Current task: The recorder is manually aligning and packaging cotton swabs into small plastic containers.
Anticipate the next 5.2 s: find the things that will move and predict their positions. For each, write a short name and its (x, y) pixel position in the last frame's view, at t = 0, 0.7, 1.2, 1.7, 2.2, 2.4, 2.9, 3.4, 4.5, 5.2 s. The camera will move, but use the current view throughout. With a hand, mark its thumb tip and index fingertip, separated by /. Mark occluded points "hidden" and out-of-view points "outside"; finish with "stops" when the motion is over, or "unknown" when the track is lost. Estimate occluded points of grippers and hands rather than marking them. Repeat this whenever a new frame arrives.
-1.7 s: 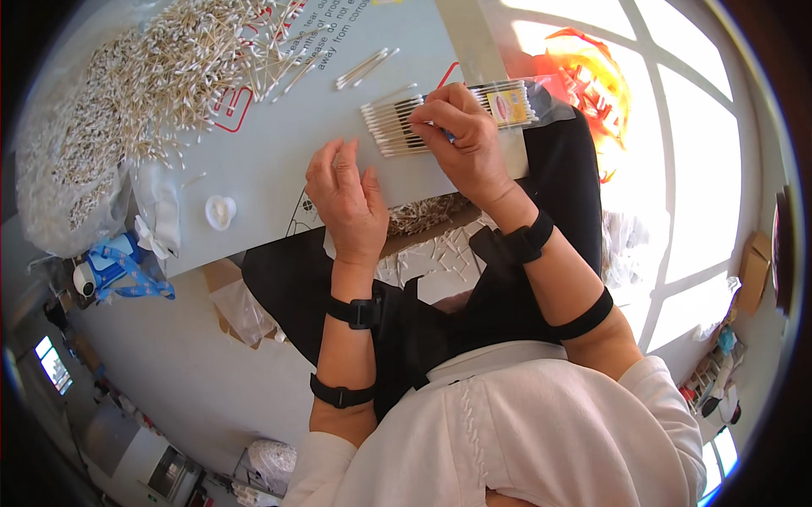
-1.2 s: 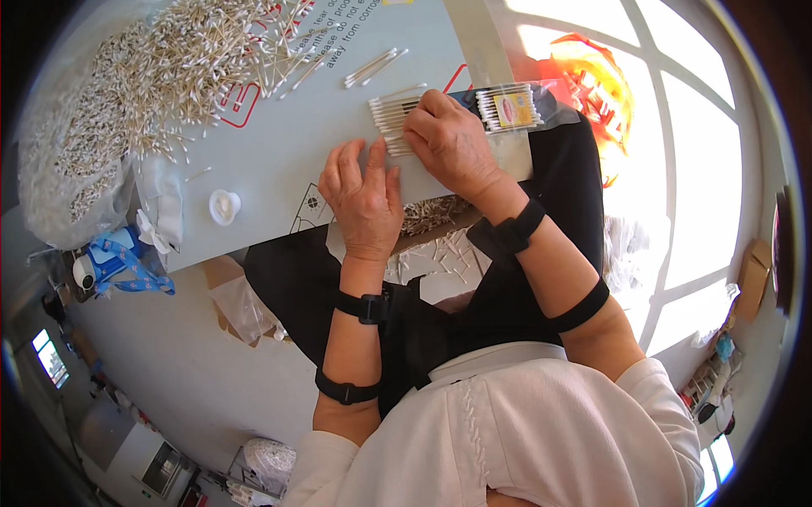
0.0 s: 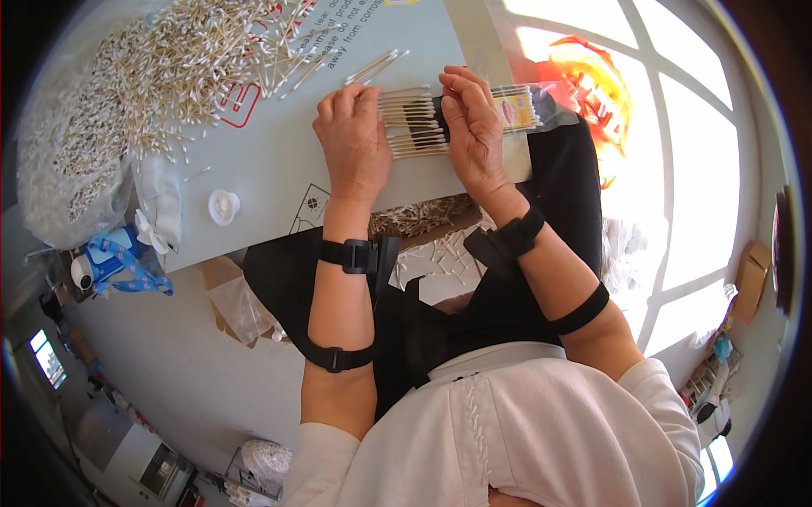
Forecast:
row of cotton swabs: (412, 122) (413, 126) (414, 125) (413, 120) (417, 121) (418, 120) (419, 123) (421, 123) (423, 127) (425, 134)
left hand: (377, 118)/(378, 90) (348, 113)/(341, 83) (422, 168)/(381, 118) (443, 172)/(409, 114) unknown
right hand: (443, 100)/(440, 82) (450, 84)/(438, 64) (466, 145)/(463, 141) (456, 144)/(450, 136) (451, 141)/(449, 136) (451, 142)/(448, 137) (451, 132)/(445, 118) (446, 127)/(442, 115) (435, 102)/(435, 97) (428, 93)/(425, 88)

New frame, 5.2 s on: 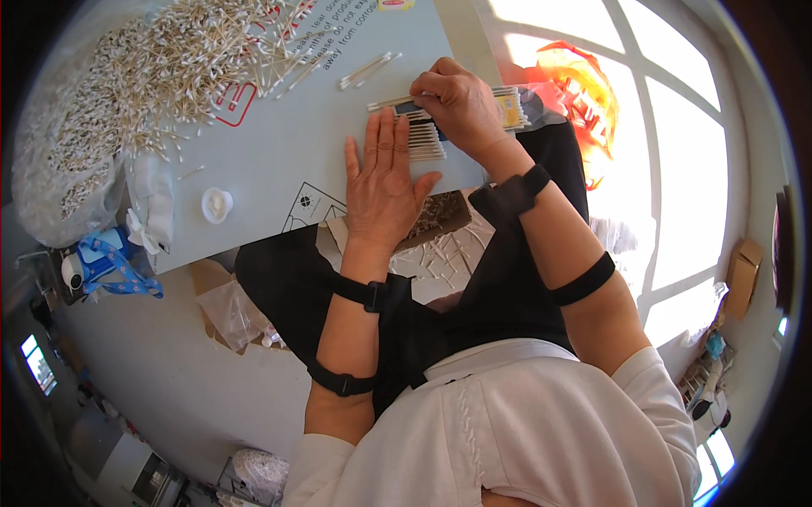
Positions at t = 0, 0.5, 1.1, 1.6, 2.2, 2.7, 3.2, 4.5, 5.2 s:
row of cotton swabs: (417, 134) (421, 136) (420, 126) (418, 127) (418, 126) (419, 125) (418, 127) (417, 126) (430, 121)
pair of cotton swabs: (393, 101) (390, 82) stops
right hand: (421, 95)/(418, 90) (445, 151)/(422, 110) (446, 146)/(440, 123) (436, 129)/(440, 125) (436, 121)/(443, 119) (440, 127)/(445, 125) (445, 135)/(448, 129) (474, 116)/(469, 75) (472, 119)/(480, 78)

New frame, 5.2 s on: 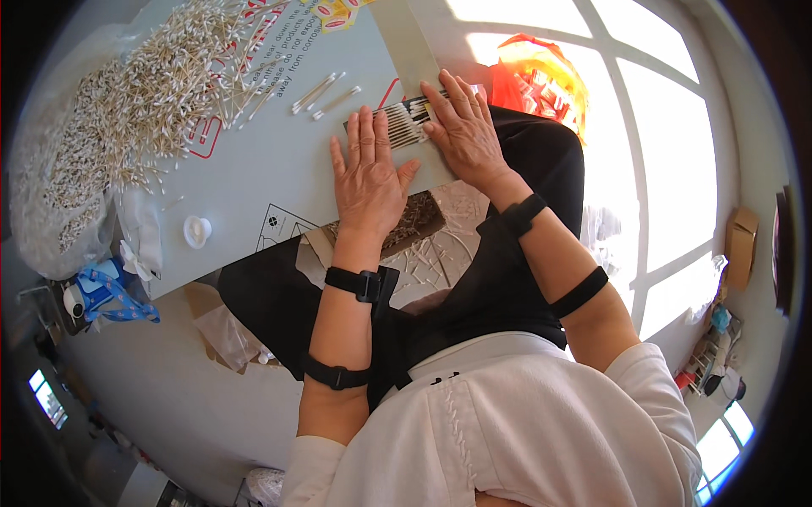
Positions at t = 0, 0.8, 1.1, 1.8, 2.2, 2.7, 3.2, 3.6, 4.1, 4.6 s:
row of cotton swabs: (382, 133) (395, 126) (386, 127) (388, 125) (383, 128) (398, 122) (401, 124) (407, 123) (413, 120) (414, 123)
right hand: (424, 125)/(426, 84) (468, 98)/(494, 64) (483, 86)/(475, 95) (471, 87)/(464, 97) (462, 92)/(454, 101) (473, 86)/(471, 90) (437, 107)/(434, 74) (435, 107)/(437, 73) (431, 122)/(433, 80) (447, 141)/(431, 94)

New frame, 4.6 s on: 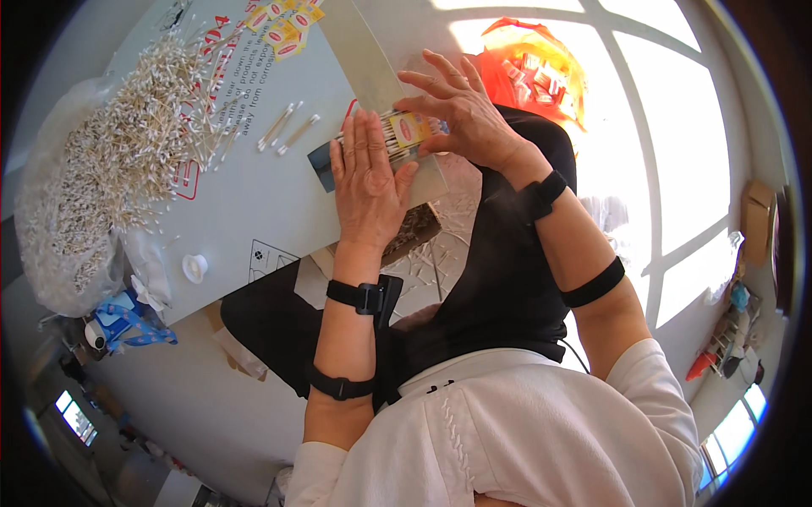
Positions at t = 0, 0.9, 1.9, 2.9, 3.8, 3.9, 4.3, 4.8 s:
row of cotton swabs: (382, 141) (377, 144) (366, 145) (405, 130) hidden hidden hidden hidden
clear swab packet with yellow label: (407, 129) (401, 133) hidden (424, 122) (414, 127) stops
left hand: (416, 162)/(372, 112) (413, 162)/(366, 115) (331, 138)/(319, 107) (348, 125)/(346, 91) unknown

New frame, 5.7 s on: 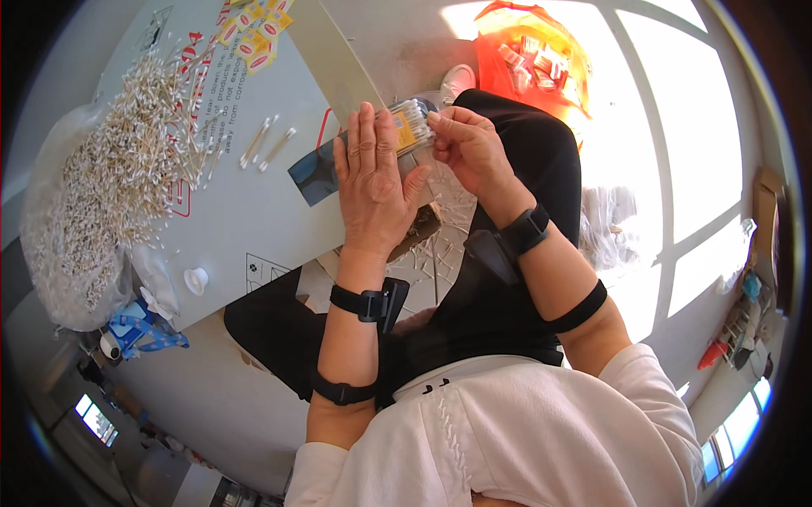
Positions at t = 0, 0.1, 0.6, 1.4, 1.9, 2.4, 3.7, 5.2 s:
clear swab packet with yellow label: (401, 129) (392, 133) (391, 133) (389, 134) stops
left hand: (429, 164)/(383, 109) (423, 162)/(362, 112) (406, 166)/(338, 127) unknown
right hand: (434, 105)/(431, 122) (435, 97)/(427, 117) (400, 101)/(409, 120) (399, 99)/(411, 115) (403, 98)/(412, 127) (431, 95)/(425, 111) (398, 185)/(390, 167) (385, 105)/(417, 103)

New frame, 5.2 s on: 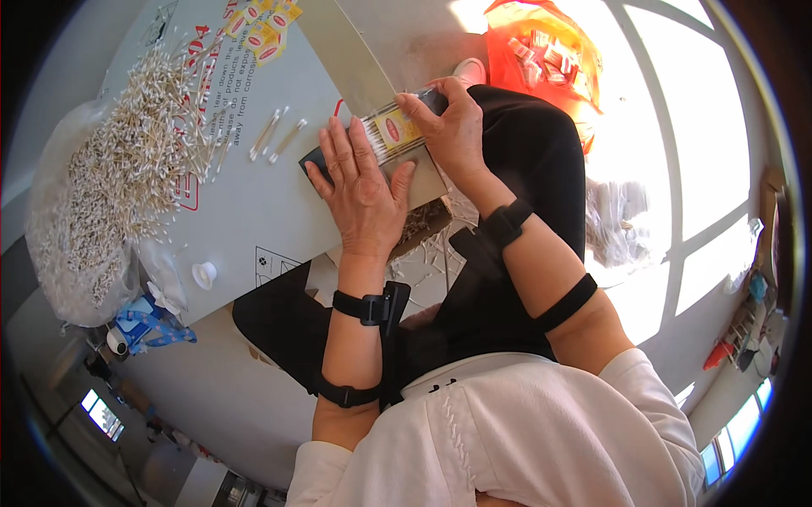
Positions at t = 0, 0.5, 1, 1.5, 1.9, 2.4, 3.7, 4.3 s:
right hand: (398, 96)/(430, 95) (413, 84)/(430, 97) (414, 83)/(430, 100) (408, 87)/(432, 105) (411, 81)/(428, 103) (401, 91)/(428, 98) (403, 92)/(430, 104) (409, 89)/(438, 105)

